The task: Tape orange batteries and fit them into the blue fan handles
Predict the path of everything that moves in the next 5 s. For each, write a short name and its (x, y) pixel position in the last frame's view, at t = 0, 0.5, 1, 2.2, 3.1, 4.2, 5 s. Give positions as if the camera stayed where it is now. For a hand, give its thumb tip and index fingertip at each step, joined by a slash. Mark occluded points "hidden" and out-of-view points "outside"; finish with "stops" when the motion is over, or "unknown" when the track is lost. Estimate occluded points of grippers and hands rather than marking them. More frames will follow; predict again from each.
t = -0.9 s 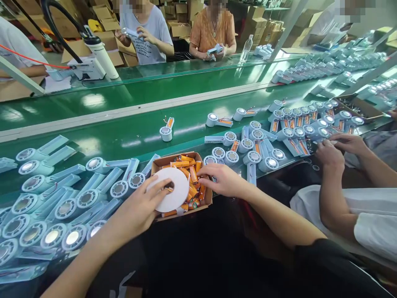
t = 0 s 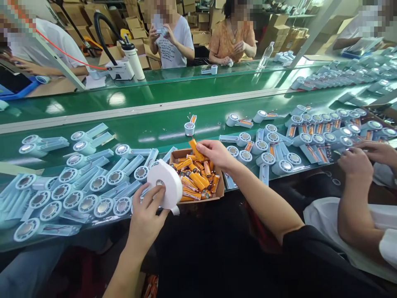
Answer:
white tape roll: (164, 184) (175, 193) (188, 177) (188, 177) (141, 177) (155, 183) (186, 156)
blue handheld fan: hidden (159, 164) (159, 165) (183, 131) (188, 122) stops
orange battery: (196, 150) (198, 162) (251, 134) (186, 132) (215, 119) stops
orange battery: hidden hidden hidden hidden hidden (179, 156) (243, 129)
left hand: (162, 201)/(169, 186) (170, 211)/(186, 195) (161, 173)/(162, 165) (184, 127)/(184, 128) (154, 189)/(147, 178) (148, 197)/(162, 183) (141, 149)/(144, 150)
right hand: (191, 146)/(188, 151) (197, 174)/(194, 170) (243, 140)/(244, 135) (185, 139)/(185, 136) (182, 202)/(179, 198) (185, 162)/(175, 154) (241, 130)/(246, 121)

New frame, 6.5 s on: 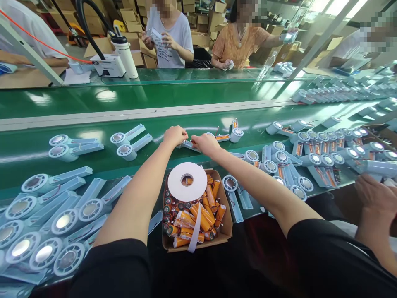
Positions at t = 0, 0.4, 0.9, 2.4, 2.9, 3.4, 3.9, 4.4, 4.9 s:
white tape roll: (187, 181) (187, 181) (185, 183) (175, 223) (186, 235) (195, 219) (187, 202) stops
blue handheld fan: (186, 144) (187, 140) (220, 135) stops
blue handheld fan: (131, 149) (131, 149) (131, 149) (131, 149) (131, 149) (131, 149) (174, 141) (179, 147) (185, 147)
orange battery: (194, 145) (195, 140) (230, 133) stops
orange battery: hidden hidden hidden (233, 204) (216, 223) (267, 151) (243, 139) (188, 141) (189, 147)
left hand: (186, 139)/(186, 139) (190, 133)/(184, 136) (184, 205)/(186, 187) (165, 244)/(180, 227) (163, 254)/(192, 241) (172, 241)/(197, 228) (175, 151)/(173, 150) (178, 143)/(180, 145) (183, 141)/(184, 142)
right hand: (193, 146)/(191, 141) (193, 145)/(192, 142) (207, 230)/(203, 212) (230, 210)/(221, 181) (211, 222)/(211, 208) (253, 163)/(247, 140) (239, 140)/(240, 126) (188, 146)/(183, 139) (189, 153)/(185, 149)

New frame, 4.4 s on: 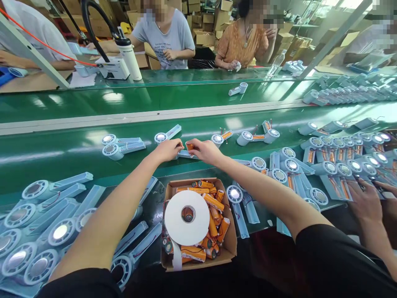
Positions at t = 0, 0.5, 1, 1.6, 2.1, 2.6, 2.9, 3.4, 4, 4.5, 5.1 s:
white tape roll: (187, 217) (187, 217) (189, 213) (185, 210) (165, 217) (171, 223) (178, 232) (182, 233) (188, 230) (183, 232) (183, 232)
blue handheld fan: (181, 153) (187, 153) (190, 157) (194, 152) (223, 146) stops
blue handheld fan: (166, 136) (166, 136) (166, 136) (166, 136) (166, 136) (166, 136) (166, 136) (166, 136) (166, 136) (205, 129) (212, 129)
orange battery: (190, 147) (191, 152) (202, 158) (204, 153) (233, 147) stops
orange battery: hidden hidden hidden hidden hidden (211, 196) (245, 258) (226, 258) (339, 178) (298, 149) (216, 127)
left hand: (180, 148)/(182, 150) (185, 146)/(187, 146) (180, 235)/(189, 215) (179, 234)/(185, 207) (161, 253)/(173, 226) (159, 256)/(172, 239) (162, 263)/(183, 244) (162, 265)/(184, 247) (185, 266)/(196, 246) (207, 135)/(202, 131) (209, 130)/(206, 127)
right hand: (190, 151)/(185, 144) (191, 159)/(187, 154) (225, 189)/(216, 182) (210, 161)/(206, 155) (199, 251)/(191, 221) (207, 199)/(207, 196) (232, 228)/(229, 206) (217, 245)/(216, 212) (301, 171)/(305, 164) (283, 152)/(287, 137) (214, 133)/(209, 130)

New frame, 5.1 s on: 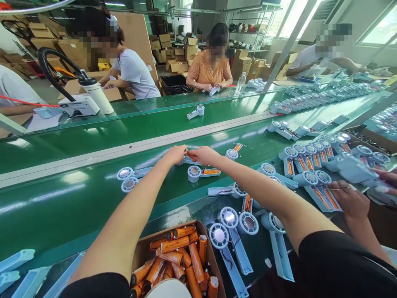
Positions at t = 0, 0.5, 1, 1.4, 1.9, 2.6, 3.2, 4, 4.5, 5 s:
white tape roll: (169, 291) (169, 291) outside outside outside outside outside outside outside (158, 293)
blue handheld fan: (187, 158) (192, 157) (221, 154) stops
blue handheld fan: (131, 185) (131, 185) (131, 185) (131, 185) (131, 185) (131, 185) (131, 185) (131, 185) (131, 185) (190, 164)
orange battery: (192, 155) (243, 150) stops
orange battery: hidden hidden hidden hidden hidden outside hidden hidden outside (263, 238)
left hand: (188, 156)/(185, 153) (186, 157)/(187, 150) outside outside outside outside outside outside outside (192, 172)/(191, 165)
right hand: (192, 159)/(188, 156) (207, 154)/(201, 152) outside outside (170, 288)/(162, 273) (165, 244)/(165, 238) outside outside (241, 240)/(254, 224) (238, 212)/(238, 180)

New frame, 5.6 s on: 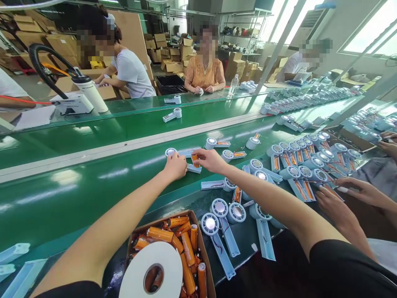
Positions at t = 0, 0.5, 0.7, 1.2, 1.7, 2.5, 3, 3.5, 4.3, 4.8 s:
white tape roll: (152, 275) (152, 275) (152, 275) outside outside outside outside outside (177, 269) (177, 269)
blue handheld fan: (189, 167) (189, 169) (192, 166) (219, 153) stops
blue handheld fan: (177, 153) (177, 153) (177, 153) (177, 153) (177, 153) (177, 153) (177, 153) (177, 153) (188, 154) (192, 154)
orange battery: (195, 159) (193, 167) (196, 164) (228, 155) stops
orange battery: hidden hidden hidden hidden hidden outside outside (208, 271) (289, 183) (259, 179)
left hand: (183, 172)/(185, 172) (188, 157)/(189, 159) (190, 158)/(191, 153) outside outside outside outside outside unknown
right hand: (194, 163)/(189, 157) (191, 171)/(189, 169) (195, 169)/(191, 166) outside outside/(148, 287) outside outside outside/(199, 264) (287, 187)/(295, 174) (261, 185)/(261, 167)

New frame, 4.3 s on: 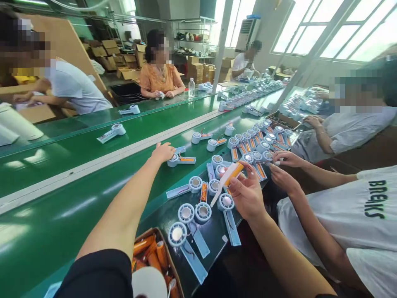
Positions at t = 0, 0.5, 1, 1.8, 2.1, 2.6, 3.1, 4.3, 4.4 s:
blue handheld fan: (156, 166) (162, 163) (185, 164) (167, 173) (148, 196) (153, 191) (157, 188) (129, 185) (131, 186)
orange battery: (234, 174) (211, 176) (209, 194) (223, 203) (203, 197) (161, 180) (166, 186) (142, 180) (142, 180)
right hand: (232, 178)/(239, 164) (208, 184)/(213, 164) (206, 205)/(213, 180) (218, 207)/(223, 186) (198, 204)/(203, 182) (154, 187)/(154, 175) (162, 191)/(157, 184) (175, 187)/(168, 173) (177, 188)/(170, 176)

